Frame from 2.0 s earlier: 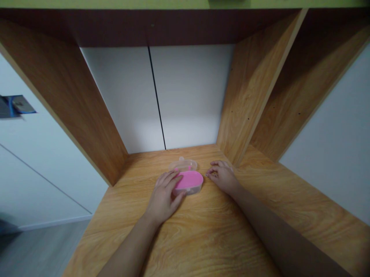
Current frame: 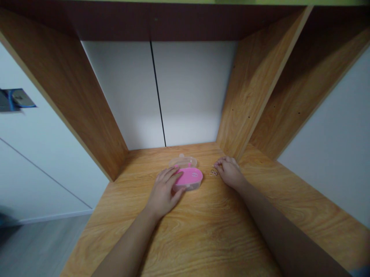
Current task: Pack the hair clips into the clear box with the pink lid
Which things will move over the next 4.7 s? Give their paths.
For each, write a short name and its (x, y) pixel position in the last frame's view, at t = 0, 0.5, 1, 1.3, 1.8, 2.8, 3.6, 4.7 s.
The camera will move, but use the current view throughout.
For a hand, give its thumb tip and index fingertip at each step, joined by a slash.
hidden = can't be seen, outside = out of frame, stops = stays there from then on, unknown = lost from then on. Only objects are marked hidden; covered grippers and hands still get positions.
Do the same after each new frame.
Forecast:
small pale ring-shaped hair clip: (212, 174) (211, 174) (209, 172) (203, 170) (190, 176) (189, 179) stops
right hand: (216, 165)/(216, 168) (212, 172)/(211, 173) (210, 171)/(210, 172) (205, 169)/(201, 170) (194, 177)/(189, 177) (191, 181)/(188, 181) (213, 165)/(209, 164) (217, 172)/(214, 172)

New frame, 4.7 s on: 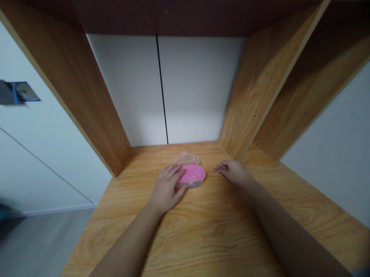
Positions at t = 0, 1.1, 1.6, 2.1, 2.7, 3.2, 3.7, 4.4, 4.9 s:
right hand: (219, 171)/(217, 171) (220, 171)/(219, 171) (219, 171)/(219, 172) (219, 173)/(218, 173) (225, 168)/(226, 171) (220, 168)/(221, 171) (225, 168)/(226, 170) (217, 173)/(219, 176) (217, 174)/(218, 176)

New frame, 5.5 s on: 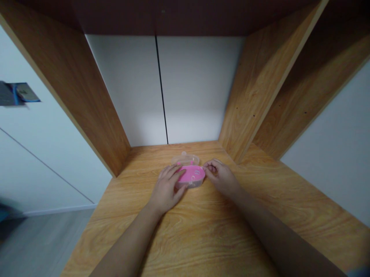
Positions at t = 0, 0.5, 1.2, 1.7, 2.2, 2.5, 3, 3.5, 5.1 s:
small pale ring-shaped hair clip: (203, 168) (198, 173) (195, 177) stops
small black ring-shaped hair clip: (214, 167) (214, 167) (214, 167) (215, 169) (214, 170) (215, 171) (212, 165) (196, 173) (191, 174)
small black ring-shaped hair clip: (214, 169) (214, 169) (214, 169) (214, 169) (213, 170) (214, 171) (212, 165) (195, 174) (191, 175)
left hand: (186, 185)/(187, 171) (186, 186)/(187, 171) (186, 186)/(187, 171) (185, 185)/(186, 171) (185, 186)/(186, 171) (185, 185)/(186, 171) (185, 186)/(186, 171) (189, 189)/(190, 173) (188, 187)/(166, 158)
right hand: (205, 168)/(205, 170) (201, 176)/(200, 177) (218, 166)/(217, 166) (219, 169)/(216, 168) (216, 171)/(215, 171) (216, 169)/(217, 171) (213, 165)/(213, 167) (198, 173)/(197, 174) (207, 161)/(205, 152)

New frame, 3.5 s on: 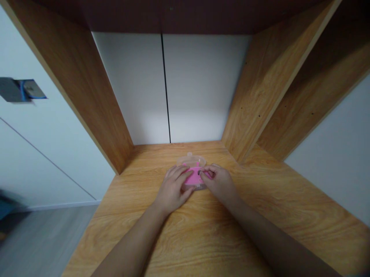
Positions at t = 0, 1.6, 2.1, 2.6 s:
left hand: (193, 188)/(194, 173) (192, 186)/(170, 156) (191, 186)/(178, 158) (189, 181)/(189, 166)
right hand: (202, 173)/(200, 174) (211, 161)/(209, 151) (202, 173)/(201, 163) (199, 178)/(193, 170)

